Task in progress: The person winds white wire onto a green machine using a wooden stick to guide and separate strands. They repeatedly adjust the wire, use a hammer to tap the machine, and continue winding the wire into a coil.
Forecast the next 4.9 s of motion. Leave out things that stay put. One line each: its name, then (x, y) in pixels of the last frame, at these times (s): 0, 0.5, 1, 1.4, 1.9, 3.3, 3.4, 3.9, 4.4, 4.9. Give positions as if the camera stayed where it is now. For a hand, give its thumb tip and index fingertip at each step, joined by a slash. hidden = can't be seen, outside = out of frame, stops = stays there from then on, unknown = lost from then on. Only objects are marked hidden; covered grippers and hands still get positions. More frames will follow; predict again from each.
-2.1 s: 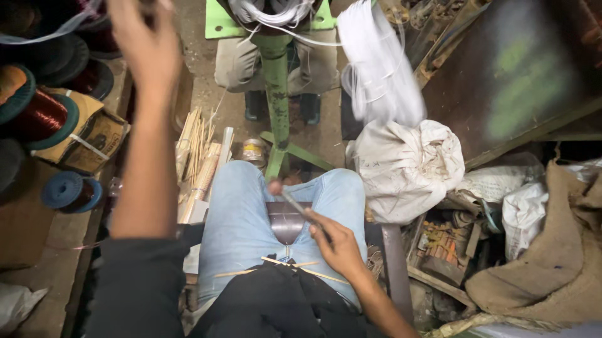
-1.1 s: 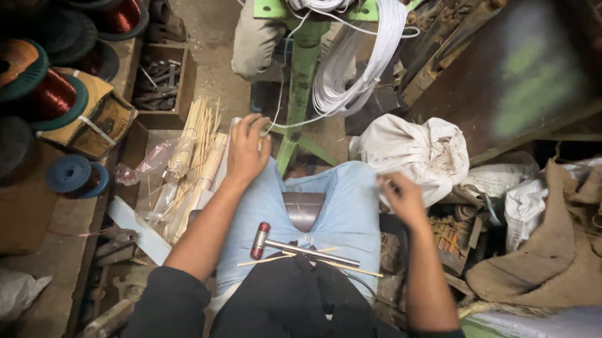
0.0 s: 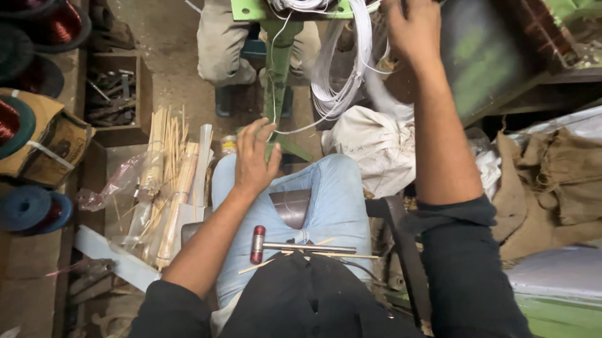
white wire coil: (384, 80) (390, 120) (378, 177) (359, 185) (372, 178) (338, 166) (339, 169) (356, 190) (341, 185) (304, 205)
left hand: (277, 147)/(272, 125) (345, 168)/(340, 138) (346, 149)/(362, 143) (379, 149)/(370, 120) (369, 151)/(377, 123) (380, 172)/(396, 161) (384, 175)/(395, 164) (361, 238)/(365, 240) (292, 191)/(308, 189) (280, 202)/(300, 203)
right hand: outside/(399, 0) (413, 98)/(412, 77) (424, 189)/(440, 164) (417, 184)/(406, 167) (438, 180)/(423, 164) (402, 188)/(387, 193) (400, 193)/(385, 199) (427, 194)/(411, 203) (423, 189)/(408, 198) (339, 181)/(352, 150)

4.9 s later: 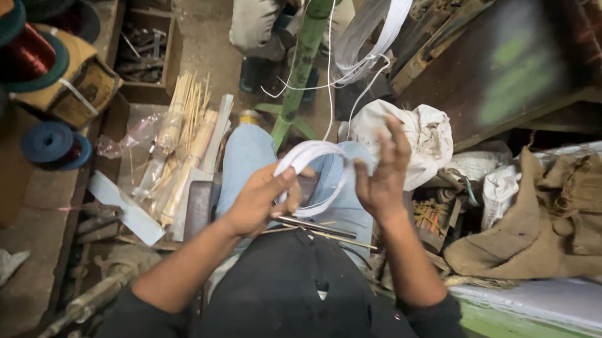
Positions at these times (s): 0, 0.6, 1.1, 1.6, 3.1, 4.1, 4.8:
white wire coil: (313, 178) (310, 159) (308, 165) (324, 166) (335, 141) (339, 131) (324, 128)
left hand: (290, 170)/(309, 176) (294, 154)/(311, 163) (287, 162)/(300, 153) (329, 170)/(354, 115) (324, 131)/(347, 118) (332, 119)/(358, 78) (324, 114)/(346, 81)
right hand: (352, 160)/(370, 131) (313, 133)/(318, 113) (332, 136)/(331, 130) (349, 132)/(358, 117) (322, 177)/(316, 180) (403, 151)/(402, 145) (431, 148)/(420, 148)

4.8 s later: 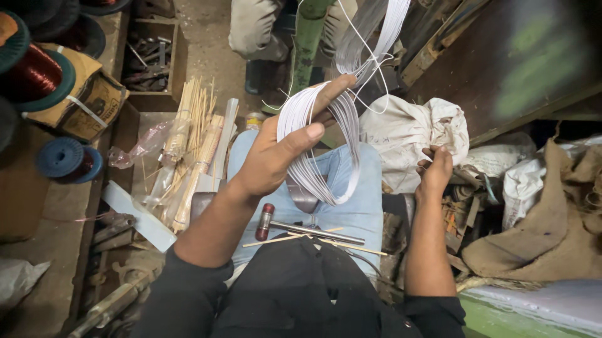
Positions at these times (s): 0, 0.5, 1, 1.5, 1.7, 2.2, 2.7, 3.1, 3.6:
white wire coil: (319, 143) (320, 143) (324, 146) (325, 148) (326, 149) (326, 147) (325, 148) (326, 148) (294, 150)
left hand: (317, 129)/(341, 90) (322, 134)/(344, 88) (329, 140)/(348, 95) (335, 142)/(357, 102) (336, 143)/(357, 104) (335, 140)/(357, 101) (337, 141)/(357, 100) (338, 142)/(358, 103) (301, 155)/(329, 112)
right hand: (444, 145)/(433, 145) (434, 142)/(423, 145) (429, 142)/(418, 146) (426, 142)/(416, 148) (425, 143)/(415, 148) (422, 143)/(415, 148) (420, 143)/(414, 147) (418, 144)/(413, 148) (362, 64)/(371, 40)

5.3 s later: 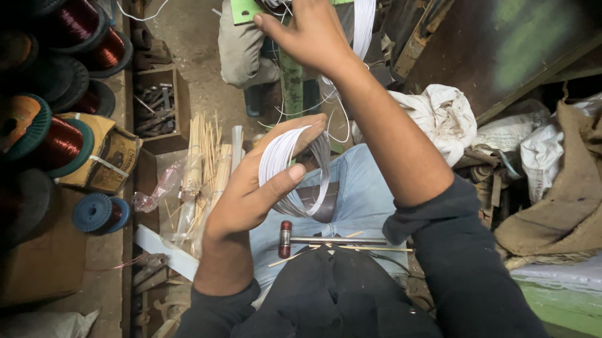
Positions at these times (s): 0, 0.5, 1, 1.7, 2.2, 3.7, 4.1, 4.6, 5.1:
white wire coil: (294, 171) (295, 172) (296, 174) (294, 175) (294, 173) (337, 73) stops
left hand: (300, 172)/(320, 132) (301, 173)/(317, 127) (301, 173)/(320, 130) (302, 173)/(318, 129) (303, 171)/(319, 129) (313, 15)/outside (306, 33)/(322, 45) (269, 67)/(309, 38) (296, 40)/(297, 10)
right hand: (258, 20)/outside (250, 4)/outside (254, 4)/(267, 1) (254, 3)/outside (253, 3)/(270, 7) (366, 77)/(357, 41) (377, 56)/(359, 14) (363, 42)/outside (350, 6)/outside

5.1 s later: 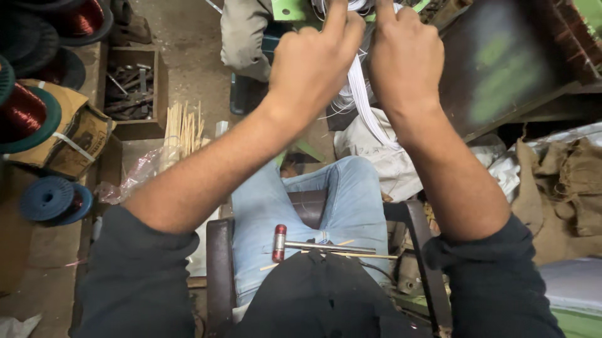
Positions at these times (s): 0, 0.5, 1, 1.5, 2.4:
white wire coil: (365, 84) (363, 76) (353, 63) (344, 68) (348, 53)
left hand: (334, 47)/(343, 19) (341, 23)/(340, 21) (324, 23)/(324, 4) (320, 31)/outside (335, 13)/(327, 1)
right hand: (387, 26)/(386, 3) (379, 5)/(381, 5) (381, 21)/outside (364, 17)/outside (367, 13)/outside

